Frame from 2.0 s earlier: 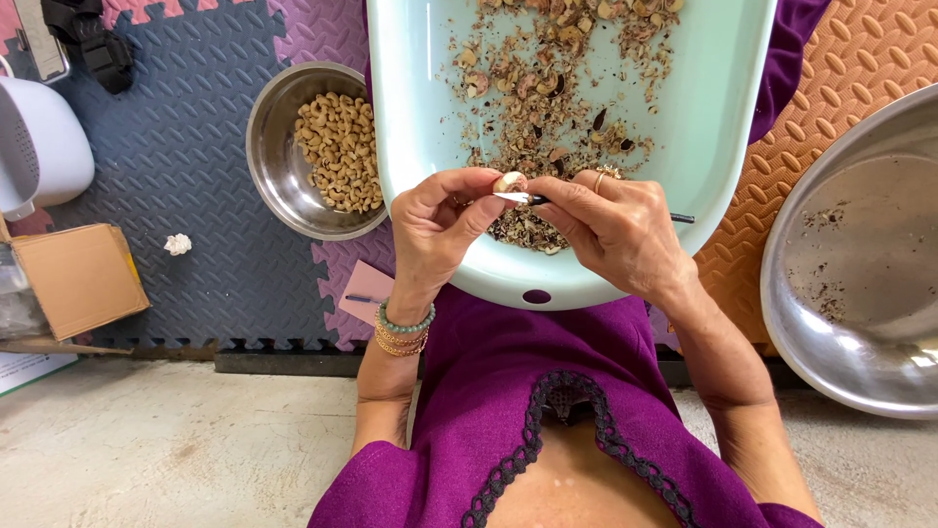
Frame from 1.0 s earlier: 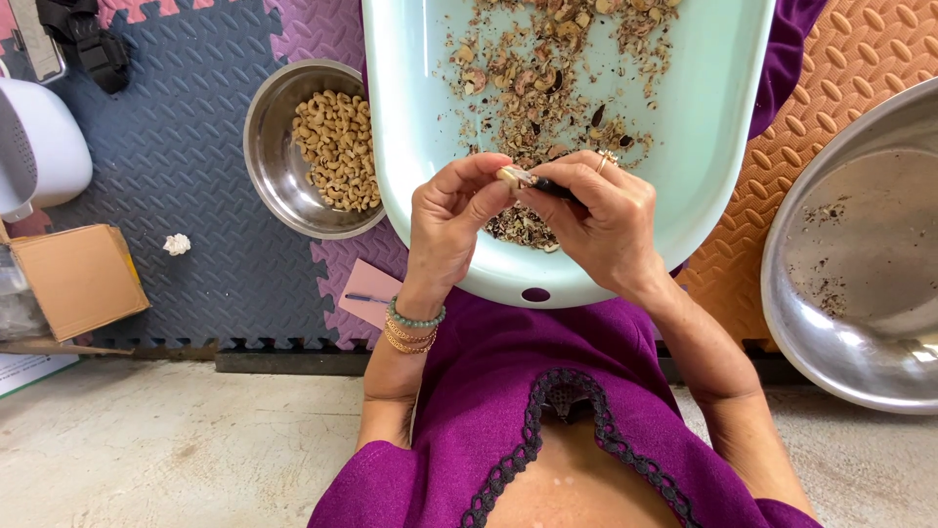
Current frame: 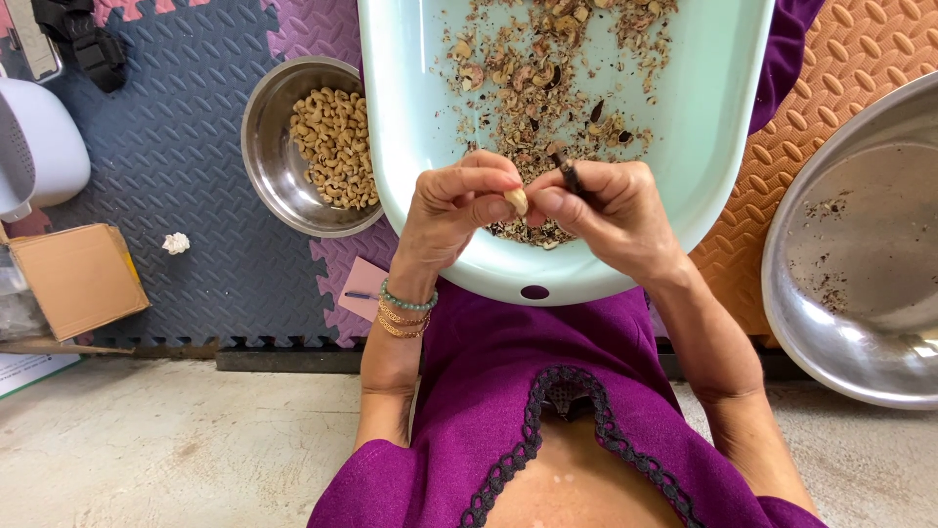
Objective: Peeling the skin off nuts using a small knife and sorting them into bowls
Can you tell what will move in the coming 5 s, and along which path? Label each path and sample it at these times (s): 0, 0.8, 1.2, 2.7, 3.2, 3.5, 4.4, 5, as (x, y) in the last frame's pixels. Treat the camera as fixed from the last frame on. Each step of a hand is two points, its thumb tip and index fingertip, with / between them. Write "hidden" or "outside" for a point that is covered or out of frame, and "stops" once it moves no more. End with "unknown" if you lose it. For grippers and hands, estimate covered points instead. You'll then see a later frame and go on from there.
small black-handled knife: (573, 179) (580, 207) (584, 180) (553, 174) (530, 184) stops
cashew nut: (516, 199) (519, 203) (521, 177) (493, 162) stops
left hand: (507, 204)/(509, 180) (511, 208)/(514, 186) (513, 188)/(514, 166) (479, 179)/(487, 140) (480, 177)/(488, 140) (491, 190)/(490, 142) stops
right hand: (539, 197)/(531, 203) (532, 200)/(534, 217) (541, 180)/(535, 182) (553, 183)/(538, 163) (533, 188)/(521, 173) (535, 187)/(523, 176) (543, 185)/(529, 176) (534, 188)/(532, 177)

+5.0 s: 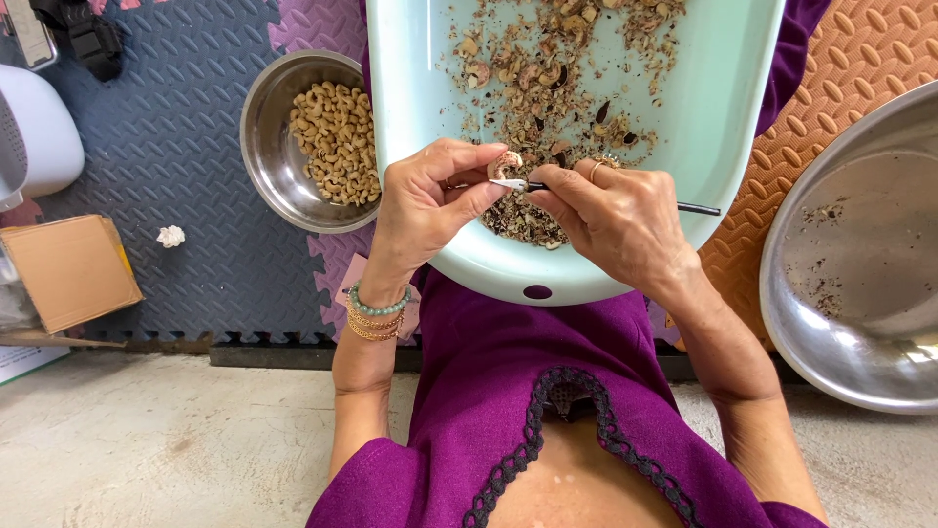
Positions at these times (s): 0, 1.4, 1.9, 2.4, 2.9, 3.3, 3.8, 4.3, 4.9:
small black-handled knife: (536, 186) (525, 170) (526, 172) (534, 167) (529, 175) (534, 160) (528, 164) (523, 152) (547, 142)
cashew nut: (504, 163) (497, 148) (498, 146) (503, 149) (504, 151) (503, 151) (505, 140) (495, 139) (505, 151)
left hand: (502, 190)/(497, 147) (501, 174)/(489, 136) (504, 171)/(492, 136) (508, 172)/(493, 140) (501, 177)/(489, 146) (503, 173)/(489, 147) (504, 164)/(486, 146) (496, 164)/(479, 146) (502, 170)/(493, 140)
right hand: (541, 189)/(539, 178) (530, 175)/(524, 154) (529, 176)/(521, 158) (541, 168)/(524, 159) (537, 178)/(525, 166) (546, 157)/(539, 142) (532, 168)/(528, 152) (528, 158)/(521, 140) (525, 143)/(523, 129)

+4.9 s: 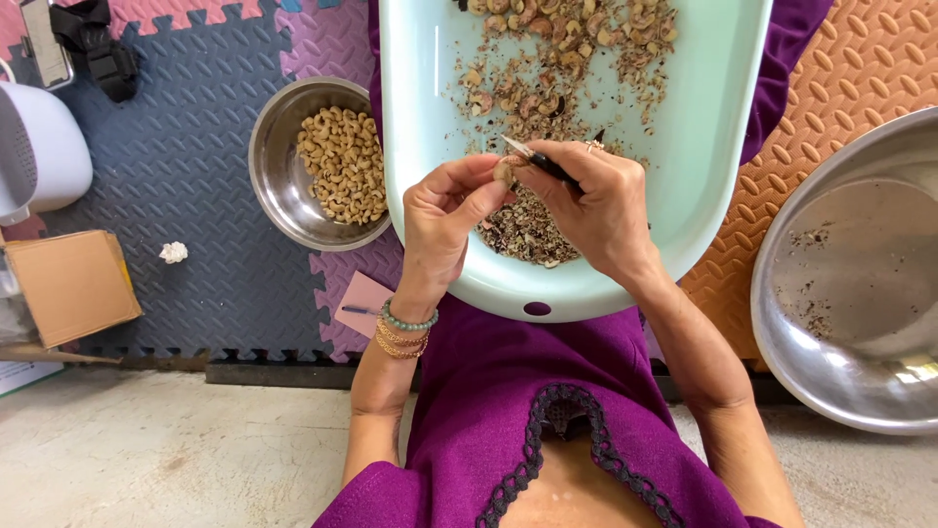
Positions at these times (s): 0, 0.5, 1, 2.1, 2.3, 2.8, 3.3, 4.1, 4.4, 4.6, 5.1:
small black-handled knife: (545, 163) (532, 189) (531, 191) (540, 161) (537, 165) (524, 180) (533, 157) (522, 173) (525, 150) (529, 161) (527, 167)
left hand: (502, 188)/(494, 161) (482, 179)/(483, 159) (498, 193)/(487, 162) (508, 189)/(494, 162) (514, 188)/(503, 159) (499, 181)/(481, 164) stops
right hand: (524, 163)/(523, 151) (538, 196)/(529, 180) (539, 195)/(528, 184) (532, 166)/(523, 150) (522, 167)/(515, 148) (533, 187)/(521, 161) (546, 162)/(531, 146) (531, 176)/(517, 155) (536, 156)/(522, 146) (537, 166)/(518, 150) (535, 171)/(516, 153)

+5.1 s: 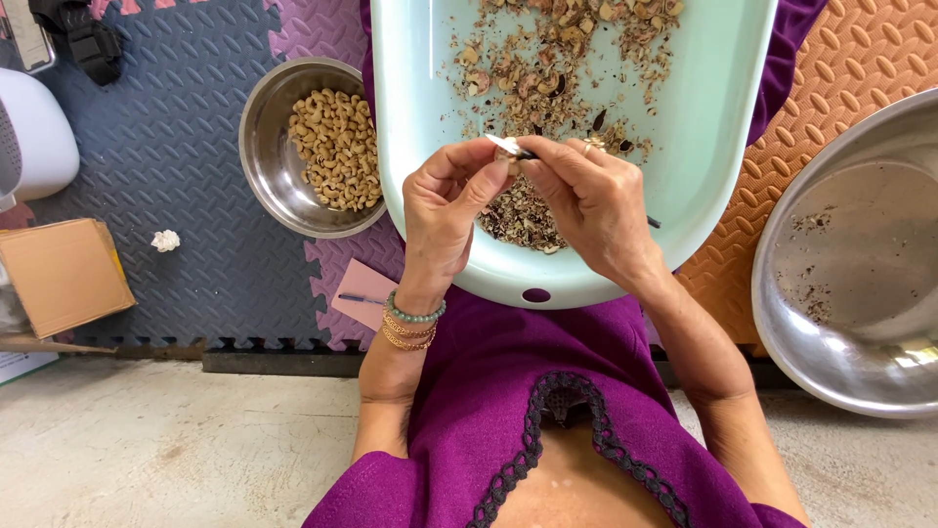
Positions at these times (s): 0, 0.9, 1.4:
right hand: (536, 159)/(516, 139) (532, 169)/(521, 148) (550, 166)/(536, 148)

